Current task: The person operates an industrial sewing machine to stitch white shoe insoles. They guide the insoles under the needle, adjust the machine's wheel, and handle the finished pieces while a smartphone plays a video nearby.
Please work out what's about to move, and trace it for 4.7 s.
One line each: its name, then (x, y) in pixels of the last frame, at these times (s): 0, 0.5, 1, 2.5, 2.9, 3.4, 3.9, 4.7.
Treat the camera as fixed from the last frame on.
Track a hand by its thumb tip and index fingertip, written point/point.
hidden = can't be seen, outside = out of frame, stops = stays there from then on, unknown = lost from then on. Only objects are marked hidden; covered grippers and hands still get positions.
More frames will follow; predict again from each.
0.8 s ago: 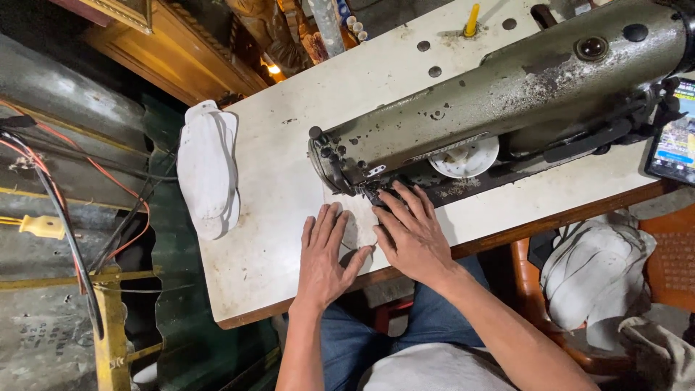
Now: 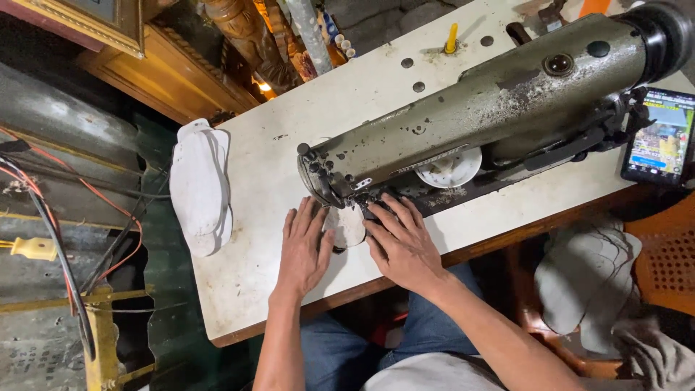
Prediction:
white shoe insole: (337, 195) (330, 186) (328, 181) (298, 225) (302, 234) (312, 242) (322, 242) (335, 246)
left hand: (335, 230)/(328, 206) (331, 215)/(327, 196) (330, 215)/(326, 199) (341, 243)/(330, 224) (343, 247)/(324, 225) (345, 250)/(328, 229) (327, 285)/(305, 268) (349, 310)/(334, 292)
right hand: (368, 237)/(365, 224) (362, 238)/(360, 221) (359, 242)/(357, 222) (352, 248)/(355, 222) (352, 248)/(355, 222) (352, 248)/(355, 223) (355, 247)/(354, 219) (367, 238)/(357, 220)

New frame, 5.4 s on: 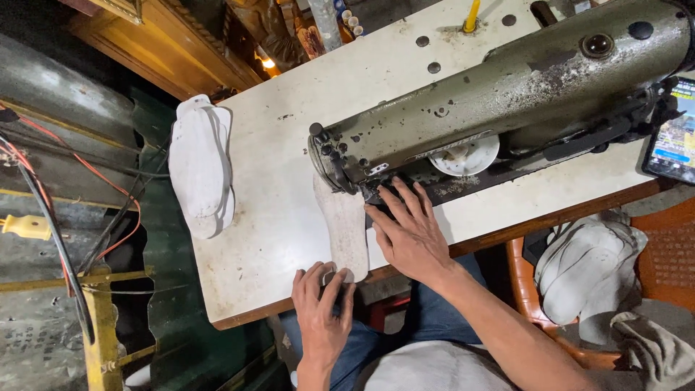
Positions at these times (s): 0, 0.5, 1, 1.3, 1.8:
white shoe insole: (344, 225) (345, 218) (344, 212) (344, 209) (341, 202)
left hand: (350, 286)/(345, 272) (356, 278)/(351, 265) (358, 271)/(352, 260) (358, 266)/(352, 254) (357, 255)/(350, 244)

